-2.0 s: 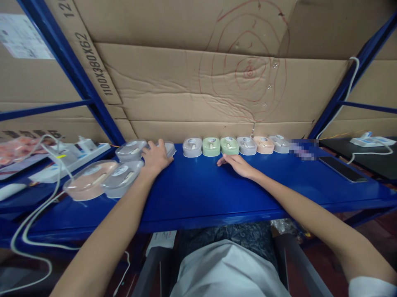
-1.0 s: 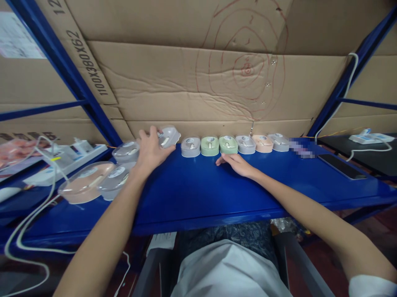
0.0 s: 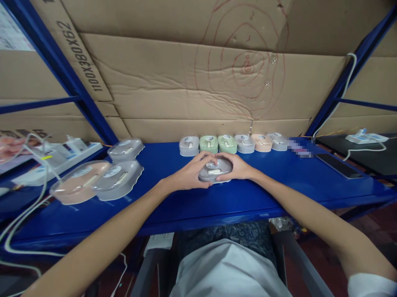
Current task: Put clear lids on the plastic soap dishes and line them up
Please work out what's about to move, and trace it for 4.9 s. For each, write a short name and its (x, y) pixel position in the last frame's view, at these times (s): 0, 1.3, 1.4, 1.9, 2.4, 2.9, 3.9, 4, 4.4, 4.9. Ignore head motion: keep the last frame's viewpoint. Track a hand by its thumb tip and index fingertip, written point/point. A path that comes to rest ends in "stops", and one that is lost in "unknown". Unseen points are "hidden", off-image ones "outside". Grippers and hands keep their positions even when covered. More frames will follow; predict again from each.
clear soap dish lid: (215, 166) (235, 148) (235, 143) (255, 159) (252, 162) (253, 163) (256, 162) stops
left hand: (211, 184)/(219, 167) (214, 187)/(209, 145) (214, 187)/(210, 147) (213, 187)/(215, 160) stops
right hand: (217, 181)/(211, 158) (232, 147)/(226, 148) (241, 140)/(231, 146) (257, 167)/(251, 150) (256, 172)/(247, 156) (257, 173)/(248, 157) (252, 168)/(247, 145) (244, 172)/(238, 146) (209, 187)/(201, 154) (211, 185)/(207, 156)

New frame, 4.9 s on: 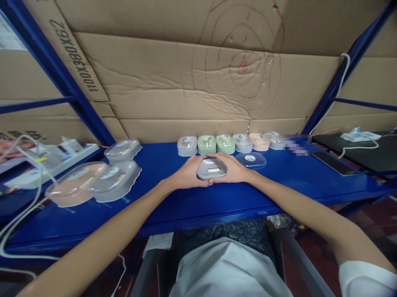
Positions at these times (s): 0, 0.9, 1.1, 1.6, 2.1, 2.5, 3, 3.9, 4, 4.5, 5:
gray soap dish shell: (212, 168) (221, 147) (224, 146) (213, 159) (213, 164) (213, 166) (212, 168) stops
white soap dish base: hidden (214, 171) (214, 170) (214, 173) (214, 176) (215, 179) hidden hidden hidden hidden hidden
left hand: (212, 183)/(213, 159) (213, 184)/(206, 147) (213, 184)/(206, 147) (213, 184)/(204, 147) (213, 184)/(206, 151) (213, 183)/(209, 157) (212, 184)/(211, 160) stops
right hand: (210, 184)/(205, 156) (224, 143)/(218, 148) (230, 135)/(217, 144) (212, 162)/(212, 158) (211, 170)/(210, 163) (210, 176)/(210, 165) (210, 178)/(209, 167) (211, 182)/(208, 168) (211, 182)/(209, 168) (211, 183)/(208, 169) (231, 166)/(230, 153)

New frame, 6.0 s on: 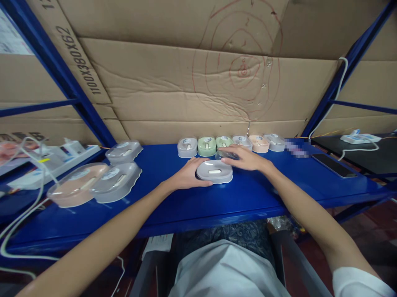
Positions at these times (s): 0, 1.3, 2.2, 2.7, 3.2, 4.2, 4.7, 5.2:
gray soap dish shell: (215, 171) (215, 175) (218, 174) (219, 173) (220, 177) (181, 168) (158, 159) (167, 150)
clear soap dish lid: (233, 153) (216, 167) (218, 167) (219, 168) (220, 172) (180, 163) (157, 154) (166, 145)
left hand: (212, 185)/(211, 161) (217, 184)/(214, 157) (218, 184)/(213, 158) (218, 186)/(214, 156) (215, 189)/(228, 170) (187, 180)/(184, 165) (164, 169)/(164, 156) (165, 159)/(172, 147)
right hand: (222, 161)/(216, 150) (207, 178)/(201, 163) (213, 157)/(210, 159) (221, 152)/(217, 158) (222, 151)/(219, 159) (219, 150)/(214, 155) (219, 151)/(214, 158) (219, 151)/(214, 159)

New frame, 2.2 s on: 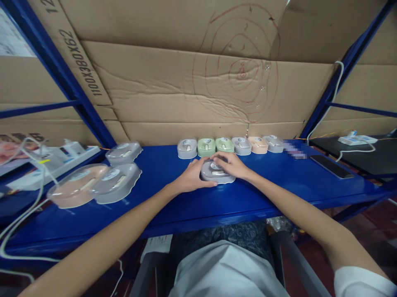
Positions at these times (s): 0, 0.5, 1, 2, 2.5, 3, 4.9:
gray soap dish shell: (218, 175) (219, 174) (220, 178) (181, 169) (158, 160) (166, 152) (167, 150)
clear soap dish lid: (218, 168) (218, 169) (219, 173) (180, 164) (157, 155) (166, 147) (167, 146)
left hand: (217, 185)/(213, 159) (217, 187)/(214, 157) (214, 190)/(227, 171) (187, 181)/(184, 166) (164, 170)/(163, 157) (165, 160)/(172, 148) (134, 165)/(115, 161)
right hand: (213, 158)/(209, 160) (220, 153)/(216, 159) (221, 152)/(219, 160) (219, 152)/(214, 156) (219, 152)/(214, 159) stops

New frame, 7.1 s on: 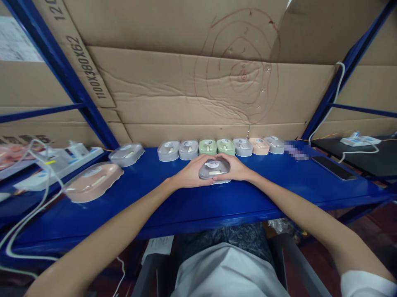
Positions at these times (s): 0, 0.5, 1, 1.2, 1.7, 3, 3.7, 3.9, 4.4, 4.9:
clear soap dish lid: (215, 166) (219, 160) (244, 153) (241, 159) (237, 164) (242, 165) stops
left hand: (217, 182)/(218, 160) (217, 185)/(213, 147) (212, 185)/(214, 157) (210, 186)/(213, 163) (210, 187)/(214, 165) (214, 187)/(217, 166) (214, 185)/(216, 165) (214, 185)/(218, 164) (213, 186)/(217, 163) (213, 185)/(215, 159)
right hand: (214, 180)/(212, 160) (218, 169)/(216, 155) (244, 162)/(240, 154) (243, 169)/(237, 155) (241, 175)/(235, 162) (213, 188)/(206, 162) (213, 183)/(205, 162) (213, 182)/(204, 163) (213, 184)/(205, 165) (213, 180)/(206, 163)

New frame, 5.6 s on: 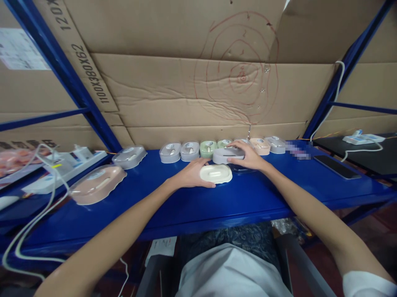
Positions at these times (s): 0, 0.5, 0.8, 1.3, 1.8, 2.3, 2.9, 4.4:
gray soap dish shell: (228, 155) (233, 158) (233, 158) (233, 158) (233, 158) (233, 159) (233, 158) (217, 171)
white soap dish base: (216, 173) (213, 175) (212, 175) (213, 175) (211, 176) (212, 175) (211, 176) (213, 182)
left hand: (216, 188)/(215, 161) (210, 190)/(210, 169) (210, 190)/(210, 169) (210, 190)/(210, 169) (206, 190)/(208, 170) (203, 189)/(206, 170) (202, 189)/(205, 171) (210, 189)/(211, 168)
right hand: (227, 160)/(226, 148) (231, 164)/(229, 152) (233, 167)/(228, 152) (233, 169)/(228, 151) (233, 168)/(228, 151) (233, 169)/(228, 151) (233, 168)/(228, 150) (218, 184)/(212, 167)

